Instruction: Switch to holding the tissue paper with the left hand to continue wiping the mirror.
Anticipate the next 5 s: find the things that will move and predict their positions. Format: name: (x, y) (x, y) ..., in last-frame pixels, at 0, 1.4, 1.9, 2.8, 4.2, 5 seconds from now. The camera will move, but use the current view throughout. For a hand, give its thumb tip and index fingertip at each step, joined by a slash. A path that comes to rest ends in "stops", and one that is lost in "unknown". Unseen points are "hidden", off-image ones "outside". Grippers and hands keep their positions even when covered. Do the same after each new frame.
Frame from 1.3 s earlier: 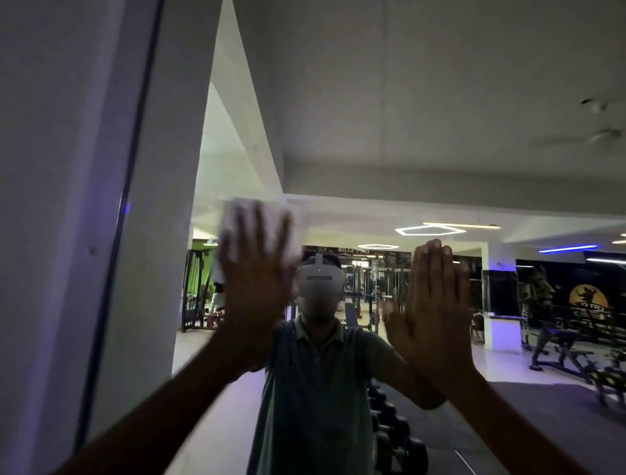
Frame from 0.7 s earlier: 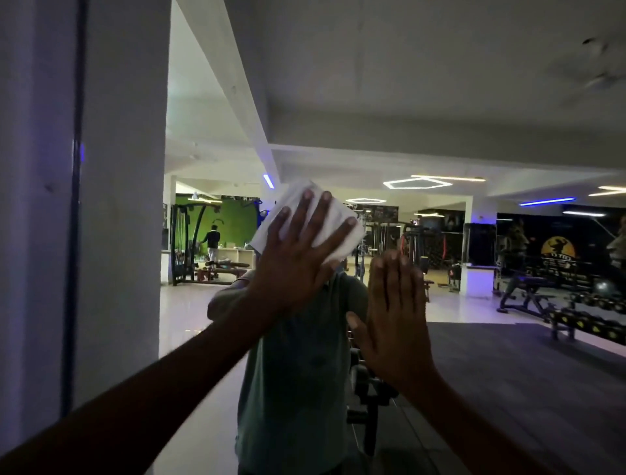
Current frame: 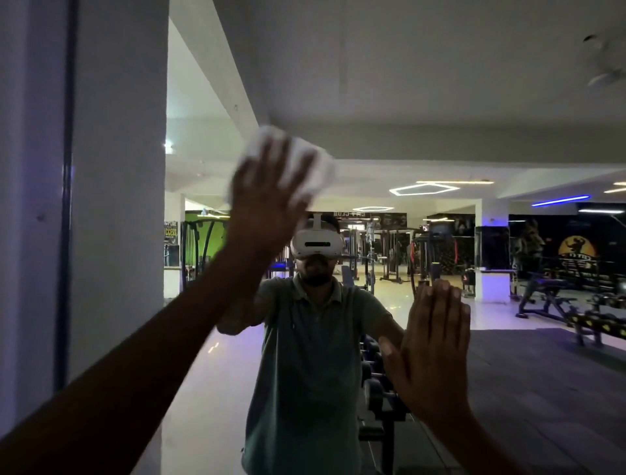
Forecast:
white tissue paper: (284, 169) (407, 224) (458, 193) (206, 202) (176, 279) (104, 281)
left hand: (306, 192)/(307, 152) (435, 257)/(442, 215) (484, 226)/(488, 187) (232, 206)/(205, 168) (199, 305)/(186, 259) (141, 274)/(97, 243)
right hand: (388, 329)/(431, 290) (433, 289)/(472, 246) (437, 290)/(472, 246) (426, 293)/(472, 248) (267, 317)/(305, 263) (336, 337)/(372, 284)

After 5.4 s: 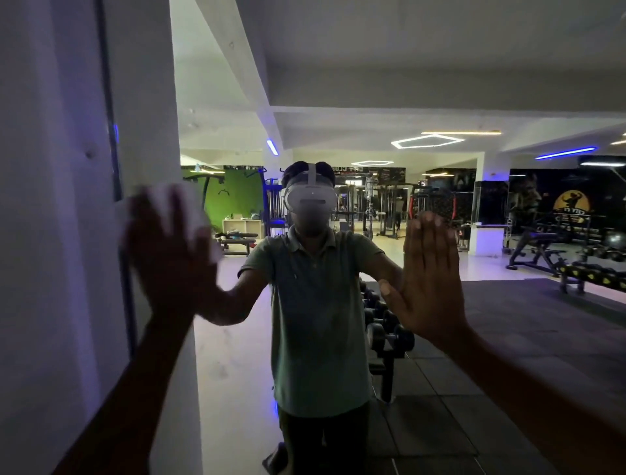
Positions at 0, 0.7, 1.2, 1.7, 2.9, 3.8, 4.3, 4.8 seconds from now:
white tissue paper: (168, 225) (271, 248) (337, 246) (278, 234) (219, 287) (217, 329) (174, 338) (231, 280)
left hand: (207, 227)/(181, 192) (310, 250)/(291, 222) (360, 263)/(366, 224) (299, 250)/(298, 208) (255, 298)/(233, 261) (241, 338)/(219, 309) (189, 337)/(150, 321) (263, 282)/(230, 250)
right hand: (384, 270)/(420, 222) (385, 269)/(421, 223) (385, 269)/(420, 223) (385, 270)/(421, 225) (345, 322)/(370, 277) (330, 359)/(353, 308) (318, 366)/(349, 314) (333, 288)/(357, 242)

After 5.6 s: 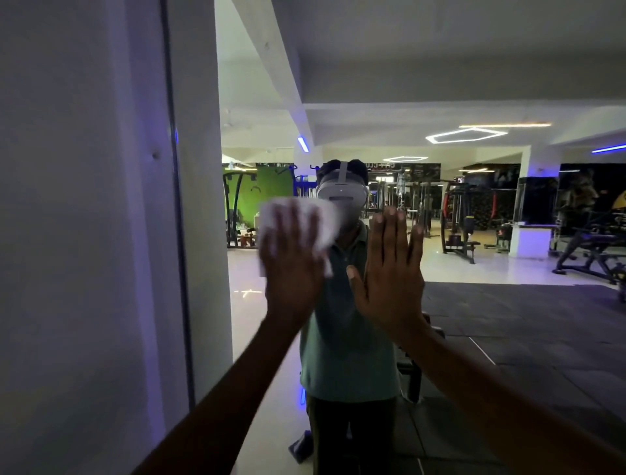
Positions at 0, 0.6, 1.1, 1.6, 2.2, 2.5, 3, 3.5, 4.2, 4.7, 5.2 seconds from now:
white tissue paper: (297, 233) (277, 316) (226, 371) (323, 385) (308, 382) (291, 383) (225, 388) (222, 403) (308, 441) (301, 446) (377, 449)
left hand: (321, 245)/(308, 205) (298, 329)/(286, 295) (255, 371)/(217, 352) (353, 398)/(324, 363) (324, 401)/(313, 364) (313, 391)/(282, 368) (241, 387)/(208, 384) (228, 404)/(203, 397) (341, 452)/(313, 416) (330, 452)/(296, 426) (411, 466)/(378, 427)
right hand: (352, 262)/(384, 217) (368, 382)/(392, 340) (361, 420)/(390, 377) (358, 421)/(389, 378) (361, 421)/(388, 379) (361, 420)/(386, 378) (360, 420)/(388, 378) (361, 423)/(389, 381) outside/(377, 431) outside/(377, 435) outside/(510, 426)

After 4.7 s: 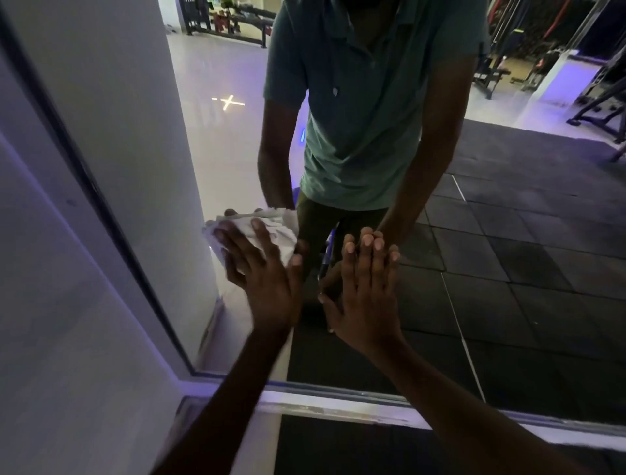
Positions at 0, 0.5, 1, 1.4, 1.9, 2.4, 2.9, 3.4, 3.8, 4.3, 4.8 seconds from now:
white tissue paper: (254, 239) (351, 251) (414, 261) (375, 247) (395, 246) (451, 223) (541, 131) (437, 42) (439, 86) outside (551, 37)
left hand: (291, 249)/(249, 217) (387, 271)/(360, 229) (453, 285)/(438, 241) (411, 250)/(353, 232) (435, 245)/(369, 235) (502, 225)/(436, 195) (572, 174)/(608, 90) (454, 91)/outside (453, 126)/(471, 44) outside (579, 77)/outside
right hand: (321, 286)/(354, 238) (440, 291)/(529, 247) (441, 294)/(512, 247) (458, 334)/(520, 289) (480, 296)/(555, 250) (490, 298)/(559, 253) (541, 212)/outside (564, 164)/outside (564, 164)/outside (553, 168)/outside (568, 172)/outside

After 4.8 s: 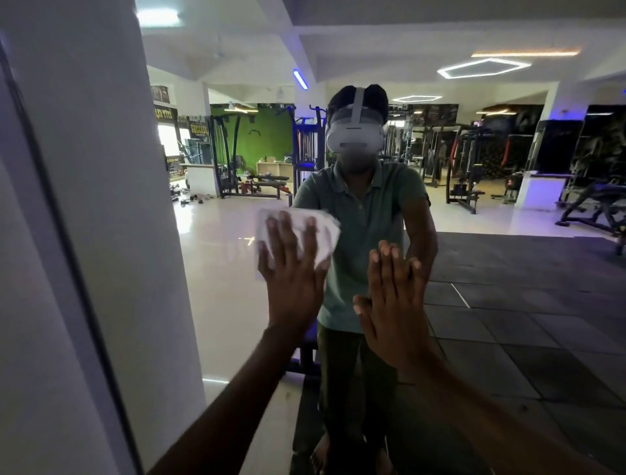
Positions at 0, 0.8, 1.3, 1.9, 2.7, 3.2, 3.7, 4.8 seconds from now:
white tissue paper: (296, 241) (230, 232) (288, 266) (274, 272) (296, 260) (221, 237) (279, 138) (330, 113)
left hand: (322, 253)/(303, 216) (258, 239)/(229, 209) (305, 283)/(289, 249) (295, 293)/(280, 257) (320, 280)/(304, 243) (247, 233)/(210, 213) (312, 153)/(293, 106) (361, 124)/(357, 72)
right hand: (359, 294)/(380, 252) (357, 296)/(387, 255) (359, 296)/(386, 256) (358, 298)/(385, 258) (358, 298)/(386, 259) (355, 299)/(373, 255) (362, 186)/(387, 130) (412, 151)/(462, 93)

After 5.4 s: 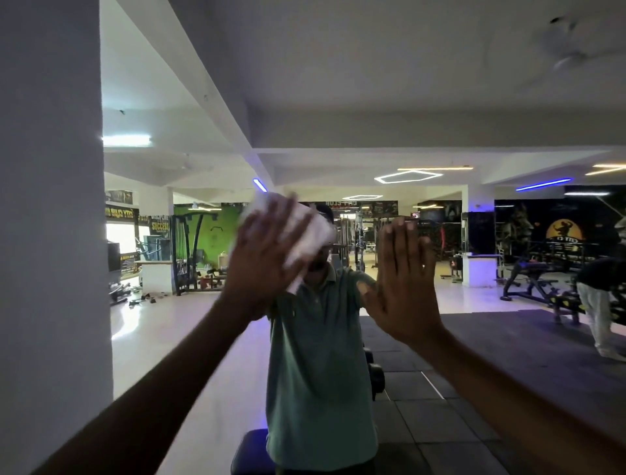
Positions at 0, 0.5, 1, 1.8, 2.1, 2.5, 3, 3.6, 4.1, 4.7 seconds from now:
white tissue paper: (284, 235) (300, 199) (300, 190) (423, 185) (342, 194) (434, 185) (401, 249) (391, 291) (358, 272) (303, 291)
left hand: (307, 250)/(306, 209) (330, 209)/(321, 169) (330, 195)/(314, 156) (454, 194)/(445, 156) (368, 196)/(347, 159) (463, 204)/(460, 164) (434, 267)/(426, 228) (409, 308)/(409, 268) (373, 287)/(364, 250) (327, 283)/(294, 256)
right hand: (365, 273)/(392, 228) (407, 271)/(437, 227) (418, 273)/(446, 230) (446, 270)/(479, 228) (446, 270)/(482, 229) (449, 271)/(480, 230) (445, 306)/(476, 267) (436, 352)/(467, 309) (435, 365)/(464, 324) (436, 368)/(464, 327)

